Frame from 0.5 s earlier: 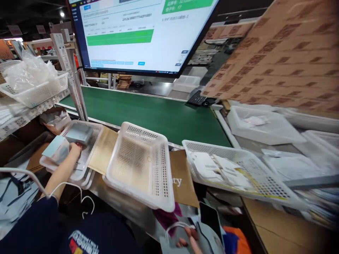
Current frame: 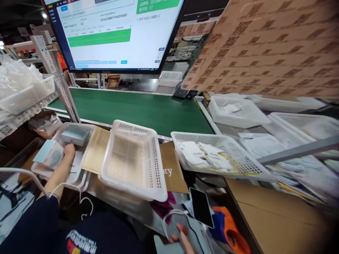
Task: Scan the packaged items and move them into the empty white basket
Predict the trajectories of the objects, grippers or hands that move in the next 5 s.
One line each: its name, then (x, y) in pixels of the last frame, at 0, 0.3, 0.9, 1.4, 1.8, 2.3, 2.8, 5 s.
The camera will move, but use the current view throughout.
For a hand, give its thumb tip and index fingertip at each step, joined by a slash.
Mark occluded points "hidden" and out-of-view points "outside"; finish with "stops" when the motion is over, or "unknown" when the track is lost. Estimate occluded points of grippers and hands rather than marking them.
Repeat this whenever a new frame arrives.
gray barcode scanner: hidden (171, 244) (130, 173) (162, 196) (149, 173) (157, 162) (187, 190) hidden
light blue box: (75, 135) (75, 135) (75, 135) (79, 138) (76, 138) (110, 134) (132, 162) (132, 162)
light blue box: (49, 154) (49, 154) (49, 154) (49, 154) (49, 154) (49, 154) (50, 156) (131, 141)
white barcode slip: hidden hidden (122, 156) (138, 186) stops
small labeled plastic packet: hidden hidden (67, 171) (67, 171) (67, 171) (67, 171) (67, 171) (71, 160)
left hand: (78, 146)/(76, 148) (73, 149)/(73, 150) (109, 149)/(112, 141) (77, 129)/(69, 126) (73, 130)/(67, 128) (98, 134)/(89, 123) (53, 147)/(43, 144) (66, 159)/(69, 157)

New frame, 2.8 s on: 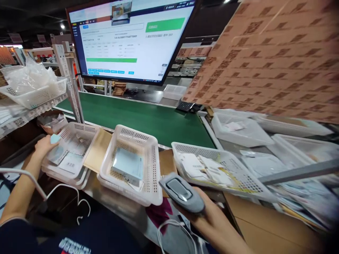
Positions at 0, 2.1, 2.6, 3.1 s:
gray barcode scanner: (182, 193) hidden (139, 172) (156, 170)
light blue box: (56, 148) (133, 143) stops
small labeled plastic packet: (71, 163) (74, 156) (113, 145) (128, 156)
left hand: (59, 141)/(50, 137) (69, 154)/(72, 153) (105, 142)/(104, 147) (118, 153)/(119, 160)

